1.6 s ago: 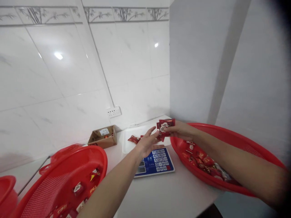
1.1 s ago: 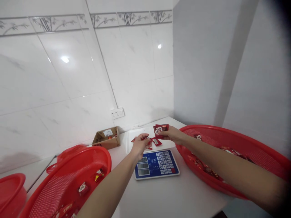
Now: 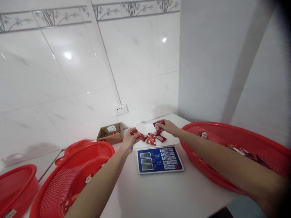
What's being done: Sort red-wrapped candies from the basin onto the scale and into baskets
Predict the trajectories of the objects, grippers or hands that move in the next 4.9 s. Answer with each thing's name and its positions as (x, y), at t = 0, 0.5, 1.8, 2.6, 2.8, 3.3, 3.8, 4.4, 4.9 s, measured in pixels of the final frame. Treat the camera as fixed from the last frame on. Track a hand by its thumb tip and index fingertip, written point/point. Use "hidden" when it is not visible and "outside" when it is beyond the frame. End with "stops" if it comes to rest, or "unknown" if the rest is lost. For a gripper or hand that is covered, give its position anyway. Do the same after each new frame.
bunch of red-wrapped candies: (159, 125) (179, 121) (185, 131) (189, 132) (188, 132) (180, 131) (166, 135) (166, 135) (175, 135)
small red-wrapped candy: (135, 131) (127, 132) (150, 131) hidden hidden hidden hidden hidden hidden
small pile of red-wrapped candies: (151, 139) (151, 139) (151, 139) (161, 135) (161, 135) (155, 135) stops
left hand: (141, 132)/(137, 129) (131, 132)/(127, 127) (152, 133)/(146, 129) (167, 133)/(163, 127) (167, 134)/(167, 132) (166, 125)/(166, 125) (163, 136)/(162, 136) (163, 138)/(161, 139) (151, 138)/(151, 139)
right hand: (156, 124)/(157, 123) (173, 121)/(170, 119) (179, 132)/(175, 129) (183, 132)/(178, 130) (183, 133)/(177, 131) (175, 131)/(175, 131) (167, 134)/(165, 133) (163, 137)/(162, 136) (175, 134)/(173, 134)

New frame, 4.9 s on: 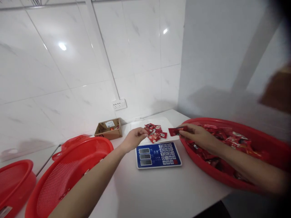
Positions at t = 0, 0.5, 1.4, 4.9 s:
left hand: (151, 134)/(151, 135) (145, 138)/(144, 132) (144, 133)/(141, 126) unknown
right hand: (176, 130)/(173, 130) (195, 141)/(189, 132) (182, 155)/(178, 142) (184, 155)/(179, 143)

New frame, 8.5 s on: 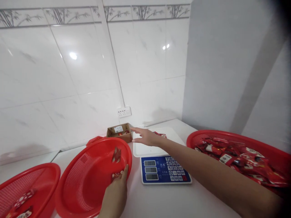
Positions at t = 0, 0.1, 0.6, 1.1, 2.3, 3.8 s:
red plastic mesh basket: (94, 176) (94, 176) (93, 177) (93, 176) (99, 165) (106, 167)
small pile of red-wrapped candies: (116, 156) (114, 159) (98, 181) stops
left hand: (118, 184)/(126, 165) (119, 186)/(126, 165) (118, 185)/(126, 166) (119, 184)/(127, 166) (125, 180)/(126, 164) (183, 188)/(181, 172)
right hand: (134, 140)/(130, 129) (143, 141)/(140, 130) (160, 140)/(158, 138) (127, 133)/(125, 132) (156, 139)/(152, 127) (187, 133)/(186, 130)

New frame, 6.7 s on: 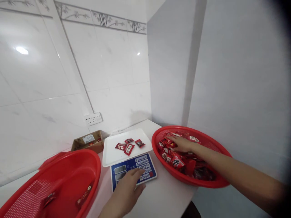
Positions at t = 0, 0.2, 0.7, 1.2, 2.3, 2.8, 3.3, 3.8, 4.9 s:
red packet with yellow lettering: hidden hidden (147, 144) (116, 146) (117, 151) stops
red candy packet: hidden hidden (155, 146) (149, 141) (148, 144) stops
left hand: (143, 185)/(145, 170) (147, 175)/(149, 162) (149, 143)/(148, 141) (114, 146)/(116, 143) (107, 160)/(108, 154) (104, 165)/(106, 157) (103, 164)/(105, 159) (104, 161)/(106, 159) (115, 157)/(117, 154)
right hand: (173, 148)/(166, 136) (172, 145)/(166, 135) (152, 139)/(147, 138) (147, 140)/(148, 138) (147, 145)/(147, 142) stops

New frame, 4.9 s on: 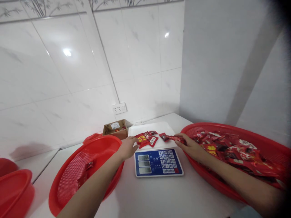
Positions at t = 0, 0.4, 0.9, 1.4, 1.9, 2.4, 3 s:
red candy with white label: (153, 140) (153, 140) (153, 140) (153, 140) (153, 140) (153, 140) (149, 127)
left hand: (139, 145)/(141, 143) (138, 146)/(141, 144) (136, 146)/(138, 143) (137, 146)/(139, 143) (136, 147)/(139, 143) (152, 145)/(151, 142) (151, 130)/(150, 130)

